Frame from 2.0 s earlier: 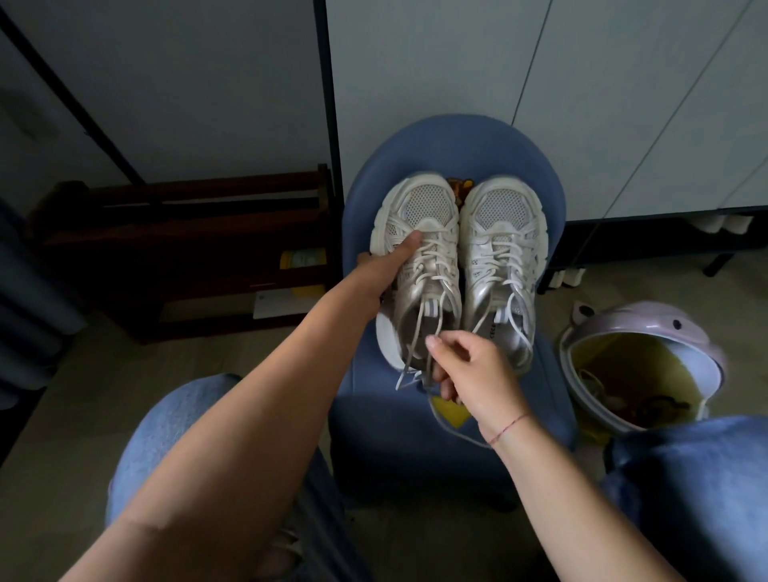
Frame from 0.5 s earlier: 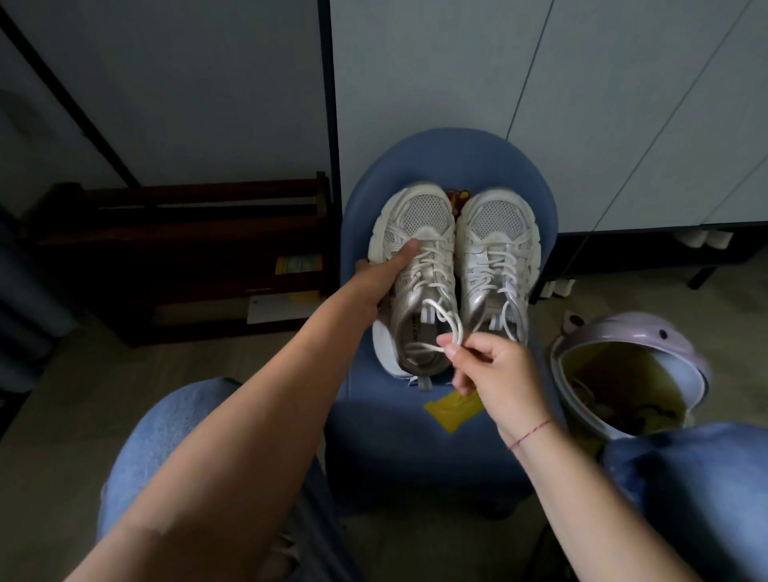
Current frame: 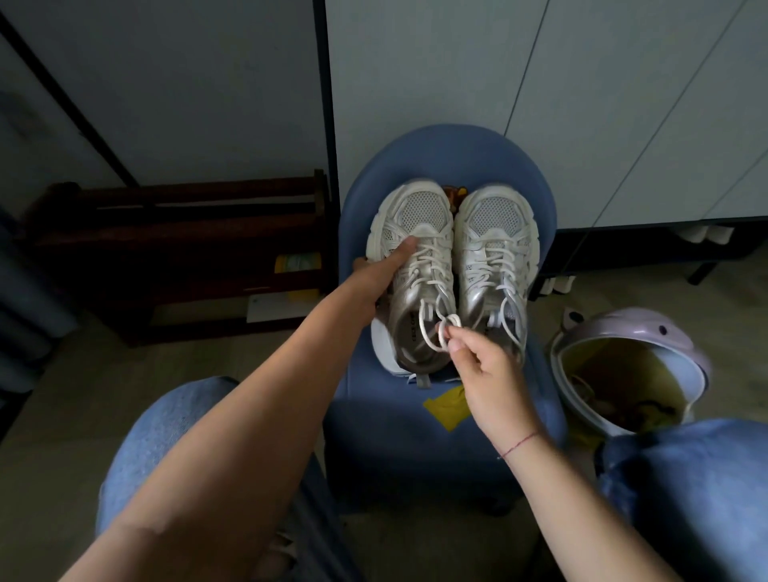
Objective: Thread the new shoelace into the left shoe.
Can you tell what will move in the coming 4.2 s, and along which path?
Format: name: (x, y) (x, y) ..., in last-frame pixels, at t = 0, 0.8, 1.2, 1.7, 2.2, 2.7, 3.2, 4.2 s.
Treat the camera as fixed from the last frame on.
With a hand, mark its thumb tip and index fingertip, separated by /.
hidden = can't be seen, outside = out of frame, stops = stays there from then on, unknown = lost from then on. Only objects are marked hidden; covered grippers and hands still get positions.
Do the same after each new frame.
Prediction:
white sneaker: (414, 278) (414, 277) (414, 276) (414, 277) (415, 277) (414, 277) (417, 262) (417, 262)
white shoelace: (433, 300) (431, 292) (429, 290) (427, 297) (429, 291) (427, 293) (426, 263) (426, 263)
left hand: (417, 238)/(376, 260) (418, 236)/(378, 259) (416, 237)/(381, 258) (417, 236)/(379, 259) (416, 236)/(379, 259) (418, 235)/(379, 259) (423, 221)/(376, 197) (488, 244)/(480, 255)
right hand: (449, 335)/(433, 319) (421, 334)/(408, 322) (369, 347)/(393, 307) (398, 382)/(402, 334) (389, 356)/(406, 319) (386, 371)/(398, 331) (487, 284)/(481, 279) (505, 260)/(501, 256)

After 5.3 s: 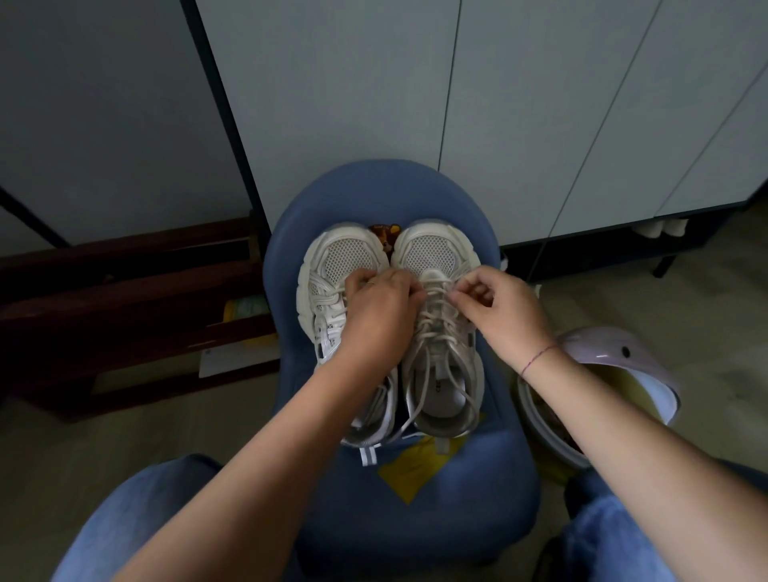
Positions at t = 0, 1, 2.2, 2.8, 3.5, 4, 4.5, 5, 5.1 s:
left hand: (418, 280)/(417, 289) (420, 310)/(422, 304) (413, 290)/(409, 296) (428, 313)/(412, 304) (418, 315)/(415, 319) (400, 315)/(399, 319) (436, 321)/(419, 319) (409, 300)/(405, 310) (403, 298)/(397, 310)
right hand: (448, 292)/(454, 297) (436, 308)/(442, 303) (461, 297)/(461, 306) (439, 314)/(446, 314) (451, 312)/(446, 308) (464, 310)/(461, 316) (443, 309)/(453, 319) (457, 310)/(468, 321) (470, 312)/(480, 320)

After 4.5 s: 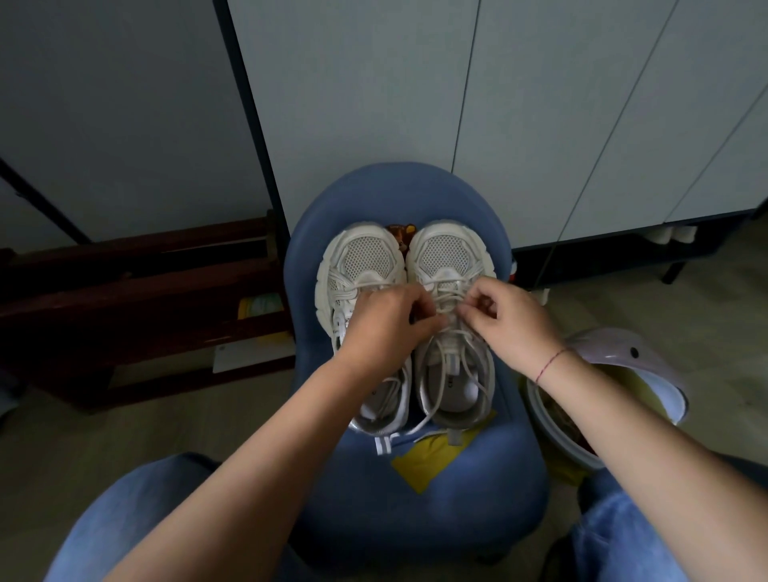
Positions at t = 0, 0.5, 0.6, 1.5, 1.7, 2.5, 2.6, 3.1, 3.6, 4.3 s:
left hand: (450, 317)/(434, 315) (424, 297)/(420, 306) (419, 294)/(412, 305) (417, 282)/(427, 282) (416, 274)/(428, 277) (447, 335)/(433, 318) (443, 334)/(438, 314) (439, 322)/(436, 319) (428, 314)/(429, 309) (424, 302)/(421, 309)
right hand: (456, 306)/(467, 315) (470, 307)/(481, 317) (483, 309)/(492, 317) (465, 306)/(476, 302) (435, 335)/(447, 326) (455, 339)/(460, 320) (459, 339)/(456, 318) (456, 328)/(462, 329) (475, 318)/(480, 319) (477, 318)/(493, 329)

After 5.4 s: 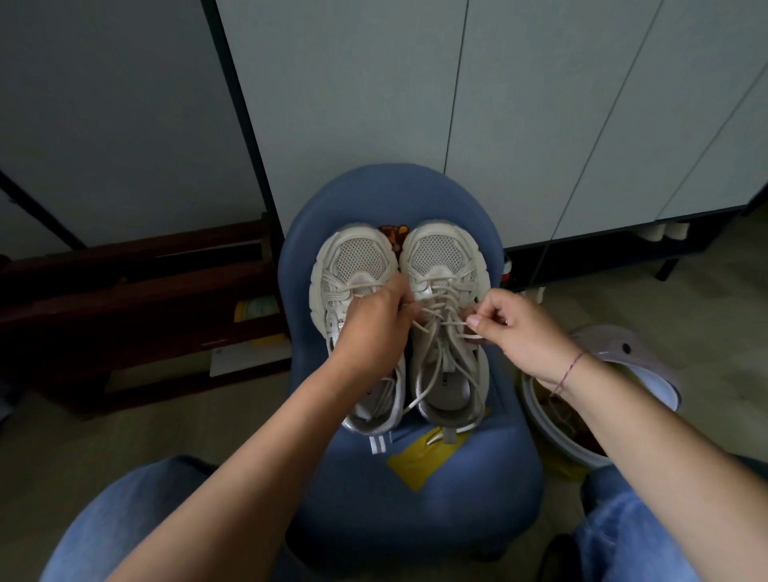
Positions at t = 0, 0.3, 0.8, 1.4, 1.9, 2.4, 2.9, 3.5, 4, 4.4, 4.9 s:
white shoelace: (445, 324) (446, 324) (443, 326) (440, 336) (448, 344) (442, 352) (445, 352) (447, 351) (460, 330) (461, 361) (455, 360)
left hand: (414, 301)/(406, 311) (414, 283)/(426, 284) (415, 277)/(424, 292) (413, 268)/(426, 281) (421, 280)/(433, 290) (423, 284)/(430, 290) (427, 289)/(433, 292) stops
right hand: (465, 317)/(480, 326) (475, 302)/(487, 321) (430, 360)/(431, 366) (429, 441)/(430, 466) (473, 382)/(481, 398) (445, 493)/(452, 509) (432, 393)/(442, 387) (463, 454)/(466, 468) (480, 327)/(477, 324) (480, 397)/(466, 392) (478, 399)/(461, 381)

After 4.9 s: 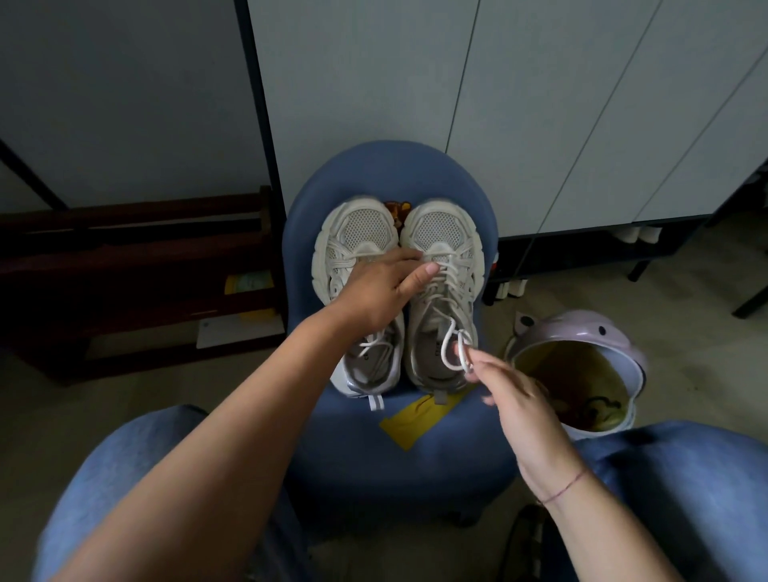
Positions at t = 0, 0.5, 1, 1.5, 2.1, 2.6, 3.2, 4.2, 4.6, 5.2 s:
white sneaker: (359, 296) (359, 296) (359, 296) (359, 296) (359, 296) (359, 296) (359, 296) (359, 296) (362, 296) (356, 382)
white sneaker: (442, 294) (442, 295) (441, 294) (441, 295) (442, 295) (441, 293) (442, 294) (442, 295) (442, 295) (436, 379)
white shoelace: (454, 324) (456, 321) (457, 322) (452, 319) (445, 302) (443, 297) (439, 311) (440, 295) stops
left hand: (433, 262)/(430, 263) (433, 263)/(432, 266) (432, 264)/(431, 266) (434, 265)/(431, 271) (433, 266)/(431, 272) (433, 266)/(432, 271) (434, 268)/(433, 271) (413, 270)/(408, 268) (382, 348)/(328, 283) (356, 353)/(342, 342)
right hand: (473, 360)/(459, 342) (476, 339)/(455, 334) (494, 343)/(463, 345) (474, 362)/(466, 346) (473, 294)/(412, 322) (459, 300)/(411, 325) (480, 310)/(431, 331) (455, 313)/(431, 326) (432, 343)/(470, 285) (449, 358)/(443, 365)

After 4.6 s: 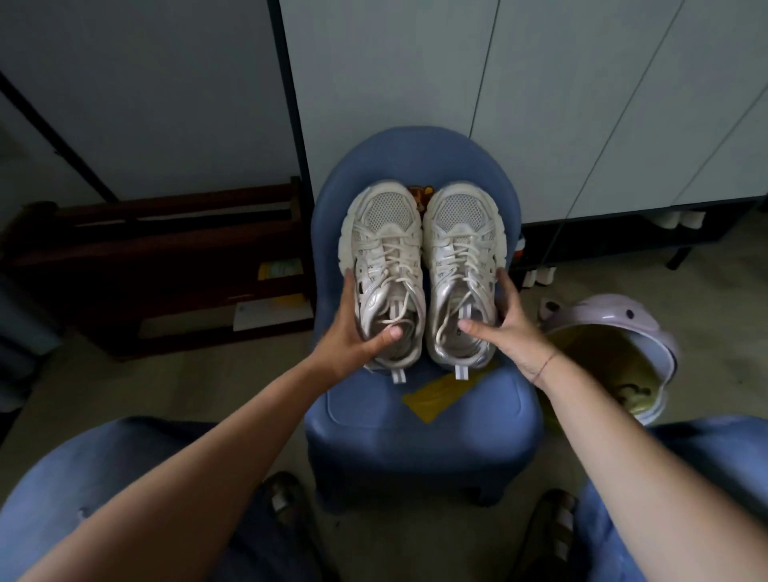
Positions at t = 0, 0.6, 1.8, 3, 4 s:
white sneaker: (385, 276) (379, 359) (204, 296) (177, 195) (182, 195)
white sneaker: (463, 276) (456, 355) (321, 290) (240, 192) (245, 192)
left hand: (404, 324)/(353, 264) (379, 329)/(367, 321) (256, 355)/(199, 250) (192, 211)/(173, 192) (204, 216)/(162, 203)
right hand: (452, 321)/(492, 267) (469, 335)/(463, 343) (295, 344)/(341, 258) (222, 208)/(251, 177) (222, 213)/(263, 180)

